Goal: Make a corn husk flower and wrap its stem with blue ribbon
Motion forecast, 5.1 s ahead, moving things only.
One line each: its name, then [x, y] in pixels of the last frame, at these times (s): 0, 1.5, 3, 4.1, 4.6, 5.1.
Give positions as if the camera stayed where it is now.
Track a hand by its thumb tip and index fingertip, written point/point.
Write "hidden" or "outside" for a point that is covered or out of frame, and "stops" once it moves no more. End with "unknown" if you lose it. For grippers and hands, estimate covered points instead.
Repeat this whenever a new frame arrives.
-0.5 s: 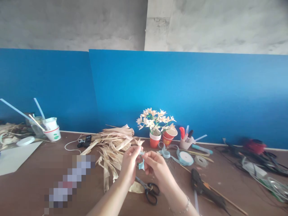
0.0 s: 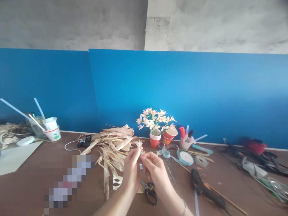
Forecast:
left hand: [141, 147]/[141, 149] [142, 151]/[143, 155] [142, 148]/[146, 151] [142, 146]/[141, 151] [145, 151]/[146, 155] [145, 152]/[147, 156]
right hand: [141, 155]/[143, 160] [140, 157]/[142, 164] [142, 153]/[143, 161] [146, 156]/[149, 159] [144, 155]/[144, 159] [143, 154]/[145, 159]

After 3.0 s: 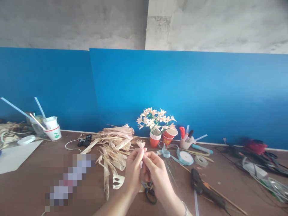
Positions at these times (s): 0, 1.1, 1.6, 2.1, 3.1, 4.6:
corn husk flower on wire stem: [141, 145] [137, 142] [141, 145] [141, 145] [143, 144] [148, 152]
light blue ribbon strip: [142, 164] [144, 164] [141, 166] [142, 165] [144, 163] [147, 169]
left hand: [142, 148]/[146, 151] [142, 145]/[141, 150] [145, 150]/[146, 155] [145, 152]/[147, 155] [147, 148]/[145, 152] [151, 156]/[150, 151]
right hand: [142, 152]/[143, 160] [146, 155]/[149, 158] [144, 155]/[144, 158] [143, 153]/[145, 159] [145, 151]/[147, 156] [148, 154]/[147, 157]

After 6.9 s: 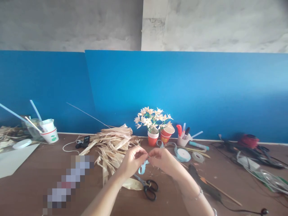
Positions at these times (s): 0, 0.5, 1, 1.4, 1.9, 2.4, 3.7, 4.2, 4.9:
light blue ribbon strip: [143, 168] [142, 168] [142, 169] [140, 167] [143, 169] [143, 168] [142, 163] stops
right hand: [149, 160]/[149, 160] [149, 158]/[149, 160] [149, 158]/[149, 159] [149, 157]/[148, 160] [152, 160]/[149, 160] [150, 158]/[149, 162] [150, 153]/[150, 156] [151, 159]/[150, 165] [150, 154]/[148, 157]

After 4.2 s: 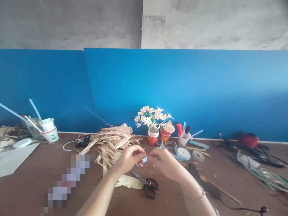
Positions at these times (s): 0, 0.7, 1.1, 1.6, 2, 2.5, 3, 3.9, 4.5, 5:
right hand: [151, 158]/[149, 164] [150, 153]/[148, 156] [146, 156]/[146, 162] [148, 154]/[147, 157] [149, 153]/[147, 156] [149, 156]/[147, 163] [150, 153]/[147, 155] [146, 153]/[145, 157] [148, 153]/[148, 157] [147, 157]/[146, 161]

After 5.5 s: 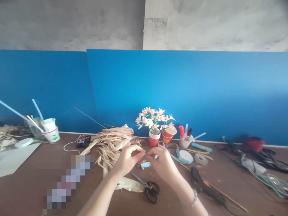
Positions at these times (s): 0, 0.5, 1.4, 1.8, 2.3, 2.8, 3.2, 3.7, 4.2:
corn husk flower on wire stem: [148, 155] [143, 165] [146, 170] [145, 168] [144, 157] [144, 164] [142, 165] [143, 157] [153, 173]
light blue ribbon strip: [146, 164] [149, 164] [140, 171] [140, 170] [141, 169] [143, 170] [143, 171] [142, 168] [141, 167]
left hand: [145, 153]/[145, 154] [138, 151]/[136, 154] [142, 157]/[140, 159] [142, 155]/[141, 158] [143, 151]/[141, 155] [142, 151]/[140, 155] [143, 153]/[140, 156] [143, 151]/[142, 154] [144, 159]/[142, 162]
right hand: [147, 155]/[146, 160] [150, 149]/[146, 148] [143, 157]/[140, 166] [145, 158]/[146, 168] [145, 155]/[141, 156] [145, 155]/[141, 155] [145, 156]/[142, 159] [145, 154]/[143, 159] [145, 163]/[144, 169]

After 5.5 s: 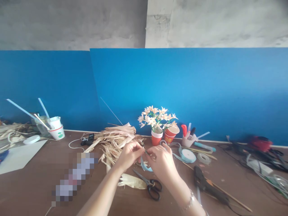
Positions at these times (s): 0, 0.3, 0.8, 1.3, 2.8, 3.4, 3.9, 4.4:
corn husk flower on wire stem: [148, 155] [152, 167] [146, 161] [147, 156] [156, 167] [148, 154] [147, 160] [149, 155]
right hand: [149, 153]/[147, 156] [144, 156]/[145, 162] [148, 156]/[147, 159] [151, 152]/[148, 157] [147, 155]/[148, 160] [150, 154]/[147, 157] [144, 156]/[144, 158] [147, 155]/[148, 160]

